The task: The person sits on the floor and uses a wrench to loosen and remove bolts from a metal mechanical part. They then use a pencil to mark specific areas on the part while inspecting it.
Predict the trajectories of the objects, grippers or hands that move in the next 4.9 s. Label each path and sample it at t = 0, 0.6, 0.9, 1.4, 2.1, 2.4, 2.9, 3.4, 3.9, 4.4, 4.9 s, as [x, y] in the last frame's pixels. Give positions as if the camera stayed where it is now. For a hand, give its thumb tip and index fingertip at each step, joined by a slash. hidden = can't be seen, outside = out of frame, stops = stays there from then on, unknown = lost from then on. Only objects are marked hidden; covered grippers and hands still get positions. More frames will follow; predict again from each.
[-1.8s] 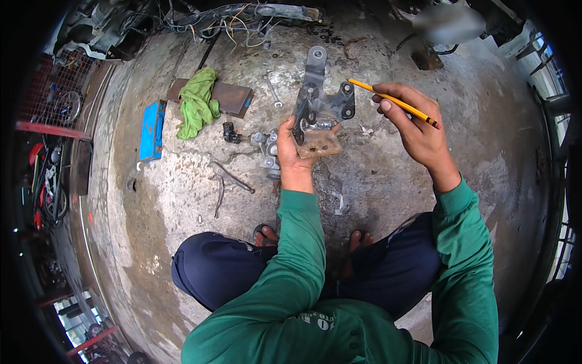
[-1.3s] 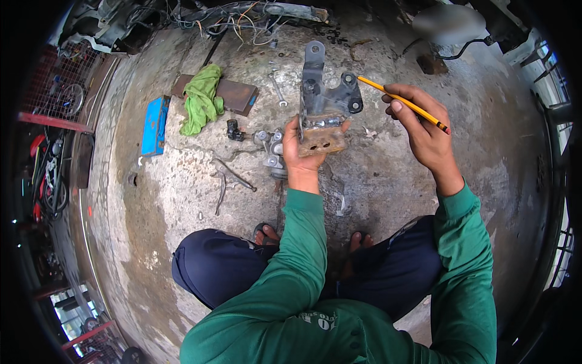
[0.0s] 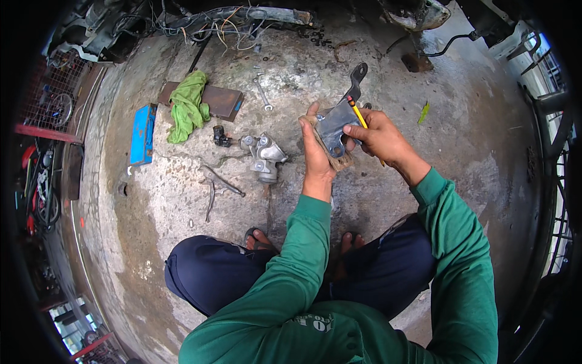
yellow pencil: [366, 128] [365, 126] [365, 125] [373, 118] [370, 117] [364, 120] [370, 121] [369, 123] [363, 127] [391, 109] [369, 120]
black welded bracket with rusty base: [346, 100] [344, 103] [342, 103] [342, 93] [335, 100] [329, 101] [334, 98] [335, 100] [340, 107] [327, 117] [333, 116]
gray metal plate with two eyelets: [334, 126] [334, 127] [335, 127] [336, 116] [335, 129] [333, 131] [340, 129] [337, 131] [328, 133] [305, 126] [313, 133]
left hand: [301, 118]/[320, 103] [294, 119]/[315, 103] [292, 119]/[317, 103] [293, 117]/[312, 104] [295, 118]/[312, 103] [308, 122]/[303, 104] [323, 124]/[309, 102] [317, 121]/[310, 102] [309, 123]/[316, 102] [295, 128]/[316, 111] [294, 124]/[317, 113]
right hand: [345, 128]/[344, 127] [346, 123]/[345, 129] [346, 124]/[344, 129] [354, 117]/[347, 114] [352, 135]/[347, 113] [348, 138]/[341, 119] [353, 127]/[346, 117] [350, 131]/[344, 121] [343, 138]/[335, 123] [372, 104]/[355, 101] [348, 122]/[343, 123]

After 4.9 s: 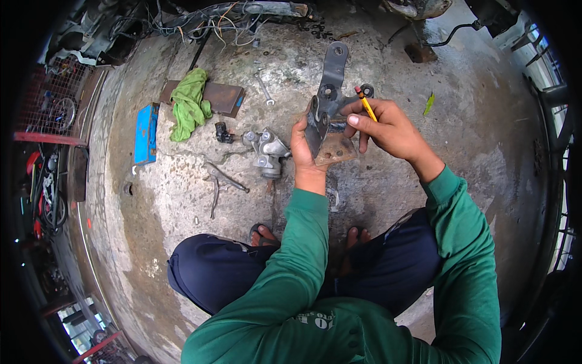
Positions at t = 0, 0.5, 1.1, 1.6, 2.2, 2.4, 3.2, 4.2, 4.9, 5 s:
yellow pencil: [371, 112] [381, 109] [379, 108] [373, 110] [376, 114] [377, 111] [380, 106] [384, 110] stops
black welded bracket with rusty base: [336, 109] [328, 112] [328, 109] [338, 112] [343, 102] [343, 102] [335, 117] [349, 103] [343, 104] [343, 104]
gray metal plate with two eyelets: [316, 126] [303, 126] [304, 122] [319, 124] [340, 118] [340, 117] [348, 104] [349, 126] [351, 133] [352, 133]
left hand: [295, 119]/[319, 106] [300, 123]/[323, 106] [302, 120]/[323, 102] [307, 117]/[332, 106] [298, 114]/[322, 103] [296, 113]/[319, 102] [302, 112]/[323, 101] [313, 111]/[331, 99] [328, 119]/[321, 96] [328, 119]/[321, 95]
right hand: [350, 115]/[345, 116] [360, 104]/[351, 114] [359, 107]/[350, 112] [349, 118]/[347, 118] [353, 116]/[354, 120] [355, 111]/[354, 113] [360, 104]/[358, 98] [365, 118]/[357, 103] [359, 121]/[354, 109] [359, 121]/[355, 111]

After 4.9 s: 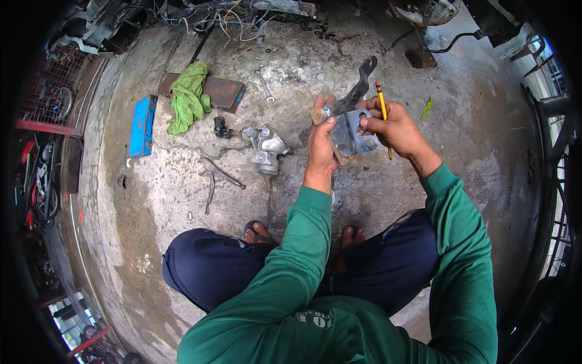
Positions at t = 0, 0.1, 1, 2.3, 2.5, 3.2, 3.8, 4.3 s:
gray metal plate with two eyelets: [352, 133] [352, 132] [351, 111] [344, 127] stops
left hand: [329, 118]/[322, 95] [329, 117]/[323, 94] [305, 111]/[320, 95] [302, 111]/[321, 94] [304, 111]/[323, 95] [327, 116]/[319, 93] stops
right hand: [360, 121]/[356, 109] [360, 121]/[356, 111] [366, 114]/[364, 106] [363, 122]/[360, 115] [362, 123]/[360, 117] [363, 123]/[362, 116] [361, 123]/[359, 119] [358, 125]/[354, 122]

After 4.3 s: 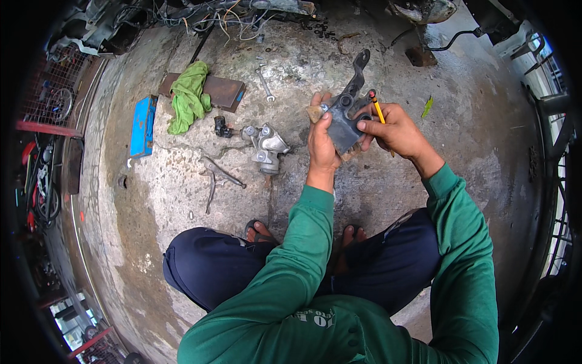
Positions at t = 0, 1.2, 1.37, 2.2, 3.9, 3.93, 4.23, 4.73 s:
yellow pencil: [381, 117] [369, 118] [371, 117] [377, 114] [399, 111] stops
black welded bracket with rusty base: [346, 96] [352, 103] [352, 102] [354, 102] [335, 108] stops
gray metal plate with two eyelets: [344, 126] [336, 128] [335, 128] [340, 125] [312, 116] stops
left hand: [324, 113]/[322, 94] [317, 114]/[331, 96] [316, 114]/[329, 96] [318, 113]/[333, 96] [307, 118]/[326, 101] stops
right hand: [358, 123]/[354, 120] [348, 127]/[342, 117] [348, 128]/[342, 116] [356, 123]/[349, 116] [378, 103]/[362, 108] stops

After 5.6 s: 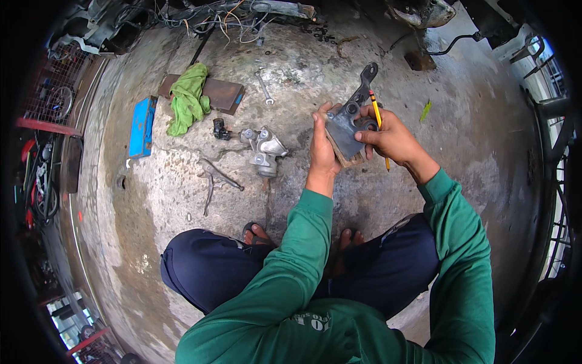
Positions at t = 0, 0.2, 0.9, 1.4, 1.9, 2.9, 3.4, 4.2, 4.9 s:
yellow pencil: [379, 126] [383, 123] [394, 117] [388, 120] [376, 126] [375, 128] [356, 122] [376, 147] [375, 112]
black welded bracket with rusty base: [355, 102] [356, 97] [338, 127] [338, 118] [335, 102] [335, 101] [338, 100] [342, 104] [337, 120]
gray metal plate with two eyelets: [347, 131] [351, 125] [356, 118] [360, 107] [341, 128] [344, 127] [333, 126] [342, 132] [340, 107]
left hand: [309, 114]/[332, 102] [307, 113]/[329, 102] [310, 112]/[332, 102] [305, 114]/[327, 99] [299, 118]/[317, 99] [323, 120]/[314, 97] [301, 113]/[312, 98] [315, 118]/[316, 95] [298, 115]/[318, 98]
right hand: [357, 137]/[355, 121] [362, 137]/[357, 117] [370, 123]/[366, 113] [365, 121]/[368, 100] [354, 125]/[357, 121] [356, 133]/[355, 109] [354, 134]/[351, 110] [353, 143]/[351, 137] [362, 124]/[363, 108]

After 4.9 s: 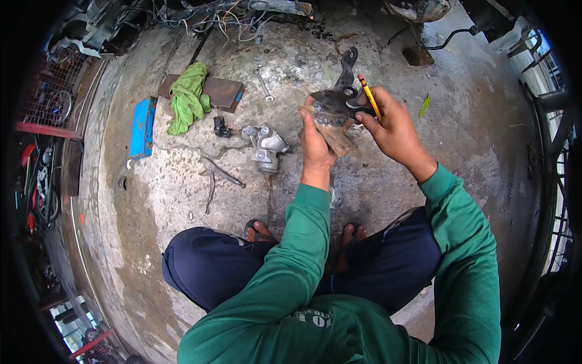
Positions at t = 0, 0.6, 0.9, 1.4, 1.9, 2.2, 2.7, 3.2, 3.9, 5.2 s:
yellow pencil: [374, 105] [382, 111] [379, 116] [379, 116] [375, 120] [374, 121] [362, 114] [342, 131] [377, 118] [375, 120]
black welded bracket with rusty base: [336, 115] [340, 92] [339, 94] [340, 94] [340, 97] [340, 98] [336, 101] [342, 90] [340, 99] [337, 95]
gray metal plate with two eyelets: [338, 101] [342, 114] [342, 119] [343, 117] [340, 123] [339, 124] [333, 124] [334, 108] [342, 117] [340, 116]
left hand: [297, 110]/[316, 93] [323, 113]/[318, 94] [311, 109]/[317, 93] [304, 109]/[318, 93] [301, 110]/[319, 95] [299, 110]/[317, 95] [299, 111]/[311, 95] [325, 114]/[314, 97] [324, 116]/[322, 95] [319, 118]/[317, 89]
right hand: [360, 117]/[361, 101] [363, 115]/[362, 104] [360, 120]/[358, 109] [361, 117]/[359, 104] [355, 122]/[354, 111] [354, 121]/[355, 114] [343, 135]/[351, 116] [341, 140]/[343, 129] [353, 120]/[358, 115] [353, 121]/[357, 117]

